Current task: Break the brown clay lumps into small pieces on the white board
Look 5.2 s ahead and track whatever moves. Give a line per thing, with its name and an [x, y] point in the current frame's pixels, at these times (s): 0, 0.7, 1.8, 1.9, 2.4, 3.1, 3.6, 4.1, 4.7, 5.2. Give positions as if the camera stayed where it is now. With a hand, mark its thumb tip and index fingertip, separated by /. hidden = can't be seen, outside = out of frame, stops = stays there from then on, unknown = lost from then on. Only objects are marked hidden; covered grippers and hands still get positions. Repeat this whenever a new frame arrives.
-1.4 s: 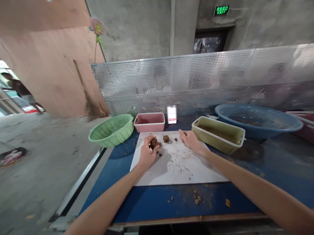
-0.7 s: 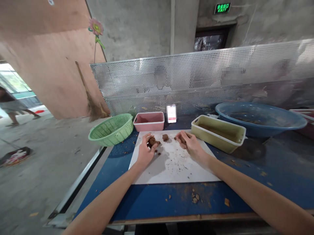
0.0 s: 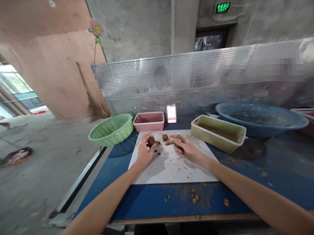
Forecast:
oblong brown clay lump: [179, 146] [180, 144] [177, 150] [176, 149] [180, 146] [180, 149] [176, 148] [178, 147] [181, 148] [185, 144]
right hand: [174, 138]/[171, 138] [176, 135]/[182, 149] [172, 145]/[174, 145] [172, 143]/[173, 146] [172, 140]/[181, 150] [175, 138]/[172, 146] [173, 144]/[171, 141] [173, 141]/[178, 152] [176, 139]/[174, 147] [181, 133]/[183, 144]

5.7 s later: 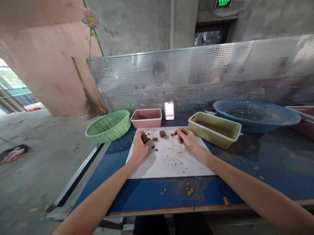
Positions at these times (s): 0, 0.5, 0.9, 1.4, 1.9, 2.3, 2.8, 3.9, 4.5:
oblong brown clay lump: [182, 136] [181, 139] [182, 139] [182, 139] [181, 138] [182, 139] [181, 140] [179, 142] [176, 144]
left hand: [149, 140]/[145, 132] [147, 138]/[146, 131] [163, 136]/[161, 128] [165, 136]/[165, 126] [164, 131]/[164, 121] [167, 132]/[164, 122] [162, 135]/[160, 127] [161, 143]/[163, 133] [162, 144]/[164, 135]
right hand: [176, 130]/[177, 134] [177, 131]/[179, 135] [178, 131]/[180, 135] [177, 132]/[178, 136] [178, 132]/[178, 136] [178, 132]/[178, 135] [175, 134]/[175, 130] [174, 129]/[173, 134] [170, 134]/[168, 139]

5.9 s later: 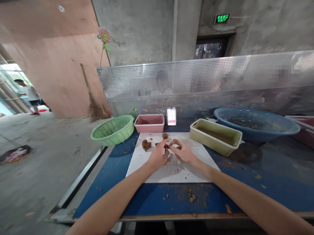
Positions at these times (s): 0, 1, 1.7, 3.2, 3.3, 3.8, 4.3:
right hand: [170, 147]/[171, 146] [175, 139]/[172, 143] [171, 147]/[172, 142] [175, 140]/[173, 149] [174, 140]/[172, 147] stops

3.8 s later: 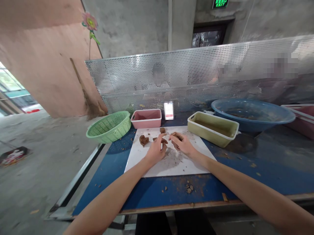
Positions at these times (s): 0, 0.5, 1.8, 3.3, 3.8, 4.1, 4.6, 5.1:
oblong brown clay lump: [176, 143] [175, 143] hidden [160, 142] [160, 141] [161, 141] [163, 140] [164, 139]
left hand: [164, 145]/[167, 135] [164, 145]/[166, 134] [167, 127]/[177, 128] [159, 131]/[163, 134] [160, 129]/[161, 132] [159, 129]/[162, 129] [161, 131]/[162, 130] [163, 134]/[164, 133]
right hand: [170, 136]/[171, 141] [171, 137]/[171, 142] [155, 131]/[154, 117] [174, 134]/[174, 136] unknown

